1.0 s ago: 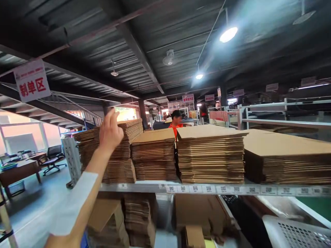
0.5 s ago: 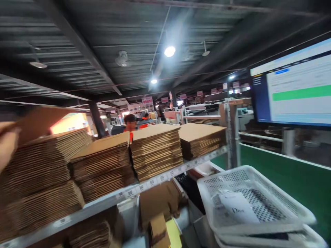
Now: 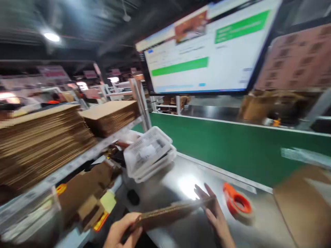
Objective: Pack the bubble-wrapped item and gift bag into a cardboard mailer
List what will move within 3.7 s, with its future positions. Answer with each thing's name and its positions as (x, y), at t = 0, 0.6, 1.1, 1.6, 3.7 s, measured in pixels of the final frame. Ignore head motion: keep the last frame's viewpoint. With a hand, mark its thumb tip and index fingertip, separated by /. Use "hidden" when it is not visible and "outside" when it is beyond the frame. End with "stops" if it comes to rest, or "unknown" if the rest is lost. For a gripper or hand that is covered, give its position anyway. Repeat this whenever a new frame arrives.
brown cardboard mailer box: (173, 214) (184, 227) (185, 209) (186, 239) (182, 220)
orange tape dispenser: (238, 203) (238, 203) (238, 203) (238, 203) (191, 234)
left hand: (150, 224)/(150, 218) (167, 203)/(168, 203) unknown
right hand: (204, 206)/(202, 189) (211, 240)/(211, 239) (208, 227)/(209, 215) (197, 243)/(204, 220) (191, 241)/outside

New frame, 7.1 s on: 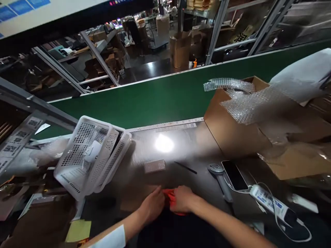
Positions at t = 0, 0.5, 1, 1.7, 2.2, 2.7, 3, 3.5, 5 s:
brown cardboard mailer box: (140, 198) (149, 194) (143, 201) hidden hidden (107, 218) (107, 218) (132, 207) (153, 201)
orange tape dispenser: (175, 201) (188, 152) (189, 157) stops
white Dior gift bag: (92, 153) (92, 153) (92, 153) (94, 155) (115, 179) (144, 183) (136, 189) (140, 196) (153, 205)
bubble-wrapped pink item: (155, 166) (155, 166) (152, 166) (163, 164) (163, 166) stops
left hand: (161, 208)/(163, 202) (164, 210)/(170, 195) (133, 218)/(124, 197) (94, 147)/(90, 147) (98, 185)/(92, 188) (128, 182)/(129, 174) (120, 182)/(124, 171) (125, 191)/(134, 187) (145, 209)/(143, 185)
right hand: (175, 209)/(176, 203) (183, 154)/(189, 155) (159, 172)/(151, 160) (171, 169)/(162, 162) unknown

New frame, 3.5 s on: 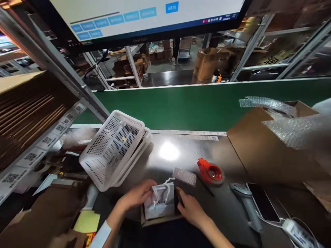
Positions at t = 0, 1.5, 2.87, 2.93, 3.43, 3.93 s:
brown cardboard mailer box: (161, 212) (182, 211) (167, 203) (168, 202) (162, 204) (163, 201)
white Dior gift bag: (160, 201) (173, 214) (165, 200) (165, 201) (163, 191) (175, 187)
bubble-wrapped pink item: (185, 176) (185, 176) (188, 167) (187, 168) (162, 205) (162, 200)
left hand: (150, 193)/(158, 191) (167, 217)/(165, 191) (150, 221)/(157, 188) (151, 222)/(158, 190) (151, 222)/(154, 185) (152, 220)/(156, 185)
right hand: (181, 205)/(176, 189) (183, 209)/(186, 194) (192, 177)/(192, 163) (195, 179)/(194, 164) (171, 215)/(161, 197) (170, 201)/(165, 195)

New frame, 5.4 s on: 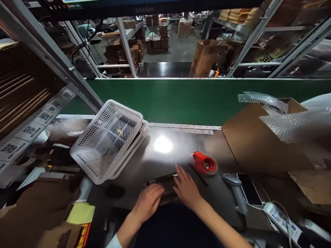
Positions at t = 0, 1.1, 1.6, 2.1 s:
left hand: (159, 195)/(166, 190) (160, 195)/(162, 188) (140, 193)/(139, 183) unknown
right hand: (175, 187)/(173, 178) (168, 190)/(165, 183) (178, 177)/(175, 171) (174, 186)/(176, 170)

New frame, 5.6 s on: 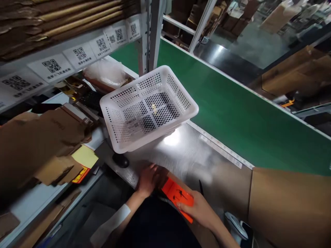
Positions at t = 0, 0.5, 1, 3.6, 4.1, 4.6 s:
brown cardboard mailer box: (164, 183) (167, 186) (169, 192) hidden hidden (209, 200)
left hand: (158, 176)/(160, 169) (163, 196)/(169, 173) (162, 193)/(170, 174) unknown

